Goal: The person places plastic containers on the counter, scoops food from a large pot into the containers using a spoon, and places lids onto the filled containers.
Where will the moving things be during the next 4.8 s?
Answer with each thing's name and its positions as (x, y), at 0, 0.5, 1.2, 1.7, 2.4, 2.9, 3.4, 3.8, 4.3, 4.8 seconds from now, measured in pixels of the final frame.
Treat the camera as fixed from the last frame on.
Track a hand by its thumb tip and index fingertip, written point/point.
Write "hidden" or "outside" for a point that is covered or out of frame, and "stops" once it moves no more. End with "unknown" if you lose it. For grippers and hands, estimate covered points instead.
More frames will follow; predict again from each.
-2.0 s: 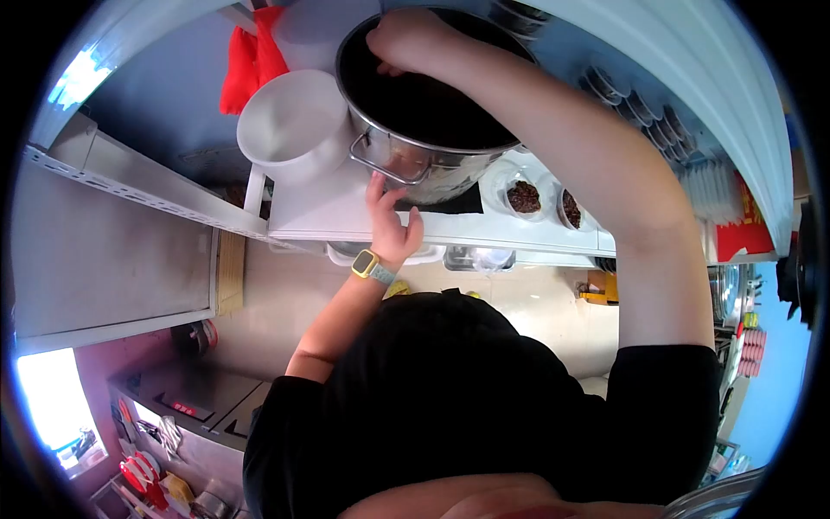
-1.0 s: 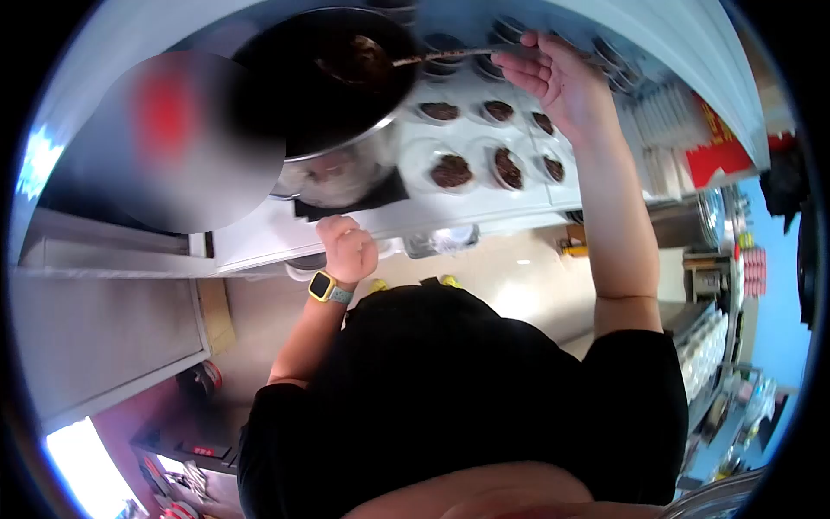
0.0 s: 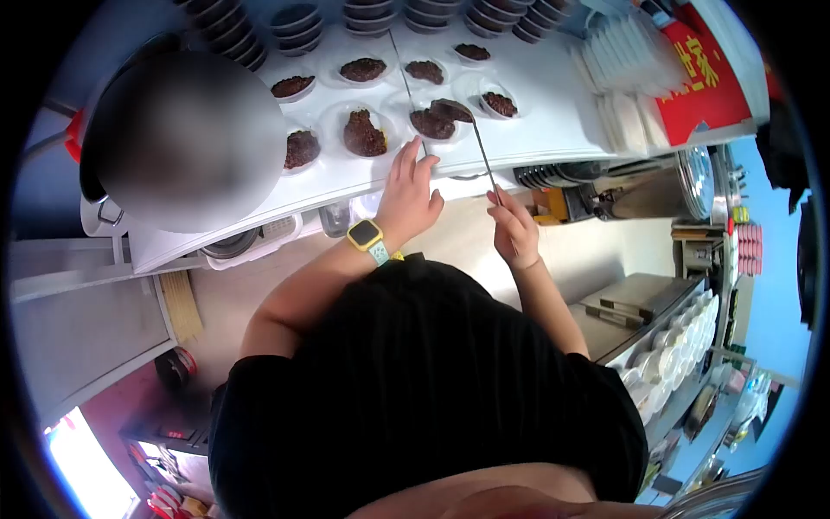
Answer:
long metal ladle: (479, 140) (497, 135) (495, 125) (285, 25) (96, 146) (110, 136) (157, 82) (130, 82) (101, 83) (131, 86)
left hand: (434, 191)/(432, 158) (436, 193)/(434, 159) (433, 191)/(435, 159) (239, 236)/(240, 230) (170, 219)/(164, 212) (174, 221)/(168, 215) (175, 217)/(172, 212) (183, 224)/(176, 220) (179, 225)/(167, 221) (175, 221)/(172, 215)
right hand: (495, 211)/(489, 209) (527, 191)/(517, 184) (526, 188)/(519, 183) (442, 18)/(400, 16) (93, 168)/(102, 165) (103, 72)/(115, 79) (196, 7)/(192, 24) (81, 163)/(93, 159) (93, 110)/(106, 110) (160, 3)/(161, 16)

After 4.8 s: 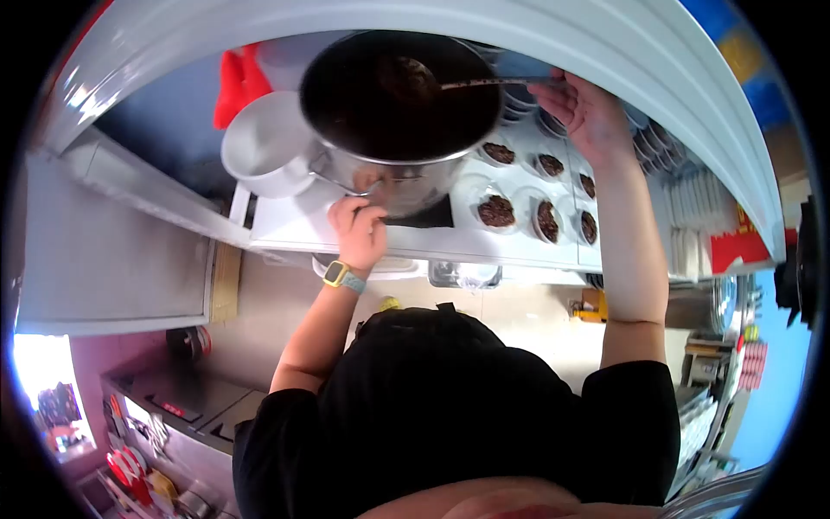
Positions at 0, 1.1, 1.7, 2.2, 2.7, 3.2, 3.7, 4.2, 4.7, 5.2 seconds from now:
long metal ladle: (469, 83) (626, 208) (633, 209) (640, 211) (584, 127) hidden hidden hidden hidden hidden
left hand: (374, 221)/(381, 215) (403, 233)/(410, 227) (404, 233)/(410, 226) (405, 234)/(411, 228) (403, 240)/(409, 235) (390, 267)/(399, 262) (533, 269)/(560, 309) (495, 325)/(506, 312) (480, 255)/(475, 217) (482, 251)/(476, 217)
right hand: (569, 64)/(553, 67) (626, 244)/(625, 236) (645, 238)/(640, 233) (663, 242)/(656, 238) (666, 180)/(650, 167) (458, 177)/(424, 109) (519, 312)/(524, 294) (604, 362)/(601, 346) (534, 340)/(528, 330) (527, 359)/(522, 354)

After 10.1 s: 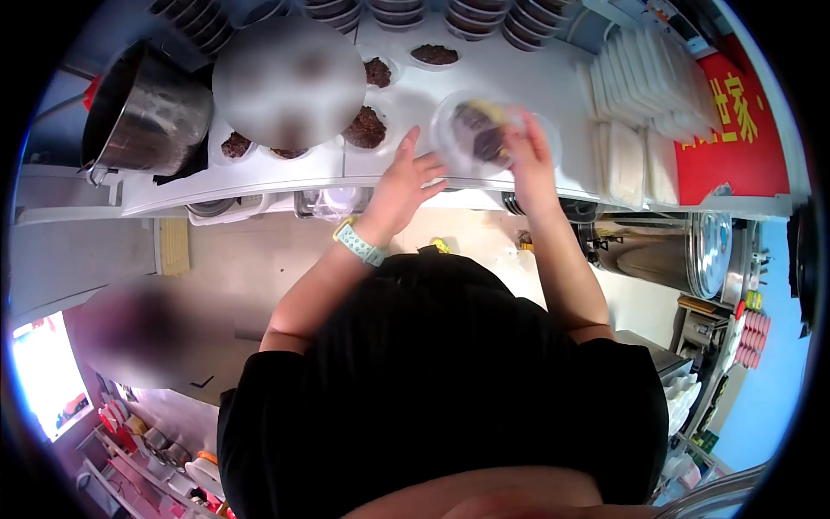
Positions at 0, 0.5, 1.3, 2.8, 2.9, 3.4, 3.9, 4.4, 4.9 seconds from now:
round clear food container: (480, 136) (449, 152) (451, 126) (530, 78) stops
round clear food container: (434, 54) (434, 54) (434, 54) (434, 54) (434, 54) (434, 54) (456, 109) (481, 134) (487, 156)
clear round lid: (477, 135) (452, 150) (455, 122) (533, 76) stops
clear round lid: hidden hidden hidden hidden hidden (462, 108) (459, 106) (485, 129) (490, 154)
left hand: (409, 142)/(425, 138) (394, 162)/(412, 153) (387, 176)/(401, 161) (421, 175)/(431, 170) (427, 170)/(439, 164) (437, 131)/(415, 113) (437, 115)/(426, 100) (456, 108)/(463, 98) (469, 125)/(460, 122)
right hand: (494, 139)/(488, 118) (483, 137)/(474, 122) (483, 112)/(475, 104) (535, 175)/(538, 159) (537, 173)/(540, 161) (478, 128)/(475, 117) (483, 87)/(490, 77) (520, 107)/(486, 118) (506, 116)/(487, 130)

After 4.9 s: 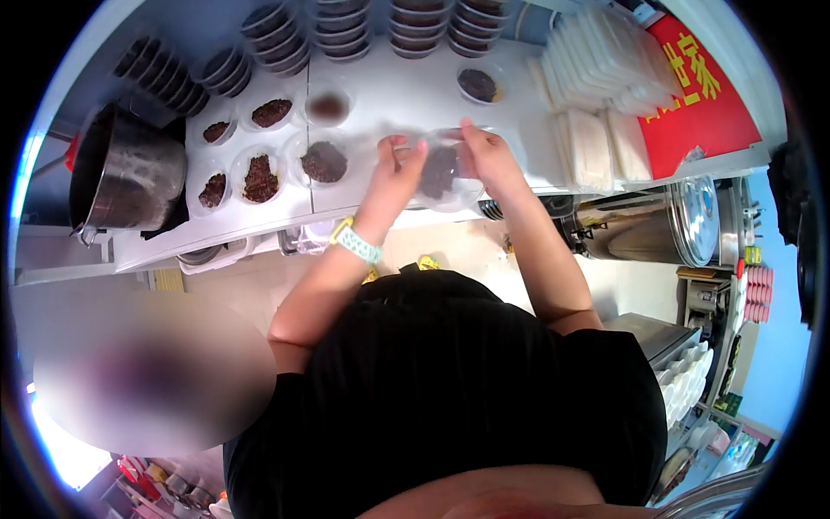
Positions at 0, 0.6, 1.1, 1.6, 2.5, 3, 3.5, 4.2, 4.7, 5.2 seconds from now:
round clear food container: (444, 171) (455, 159) (480, 122) (469, 123) (414, 189) (416, 191) (426, 129) (415, 138) (419, 166) (441, 118)
clear round lid: (446, 169) (458, 158) (481, 120) (469, 120) (417, 190) (419, 194) (425, 123) (416, 134) (418, 162) (442, 115)
left hand: (418, 145)/(412, 142) (427, 148)/(425, 151) (422, 120)/(438, 135) (369, 165)/(386, 161) (382, 181)/(398, 164) (381, 167)/(393, 155) (360, 134)/(366, 117) (355, 162)/(364, 149) (368, 177)/(375, 163) (362, 189)/(368, 173)
right hand: (454, 129)/(441, 145) (498, 123)/(466, 121) (503, 122)/(488, 119) (494, 116)/(481, 105) (444, 169)/(431, 160) (499, 146)/(480, 138) (447, 143)/(445, 121) (441, 133)/(440, 116) (446, 153)/(445, 153) (475, 118)/(474, 119)

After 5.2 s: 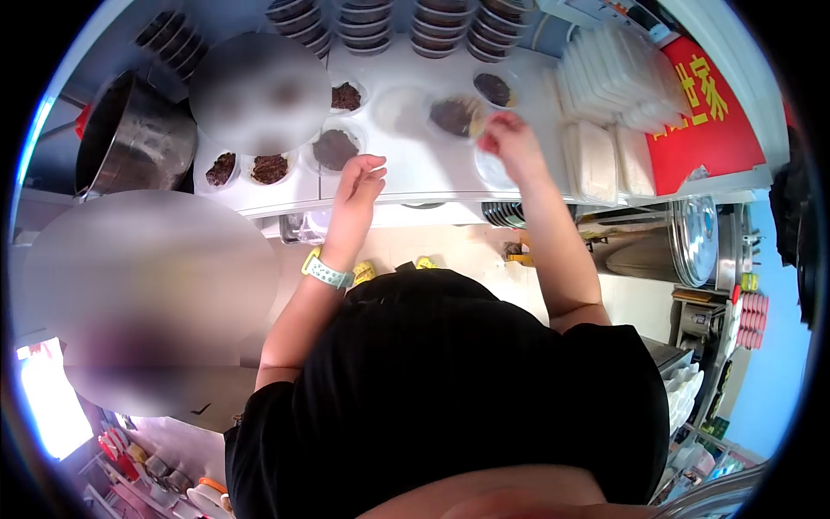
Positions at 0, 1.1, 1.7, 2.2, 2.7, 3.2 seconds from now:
round clear food container: (455, 117) (491, 80) stops
round clear food container: (335, 148) (323, 155) (368, 165) (374, 164) (385, 178) (392, 197)
clear round lid: (456, 114) (492, 76) stops
clear round lid: hidden (493, 152) (383, 155) (381, 156) (389, 175) (397, 195)
left hand: (373, 177)/(380, 162) (352, 179)/(301, 159) (387, 199)/(334, 153) (364, 177)/(350, 160) (356, 170)/(363, 150) (370, 167)/(380, 160)
right hand: (488, 120)/(487, 121) (483, 179)/(506, 130) (377, 190)/(378, 136) (381, 169)/(374, 141) (408, 145)/(408, 137) (427, 150)/(401, 165)

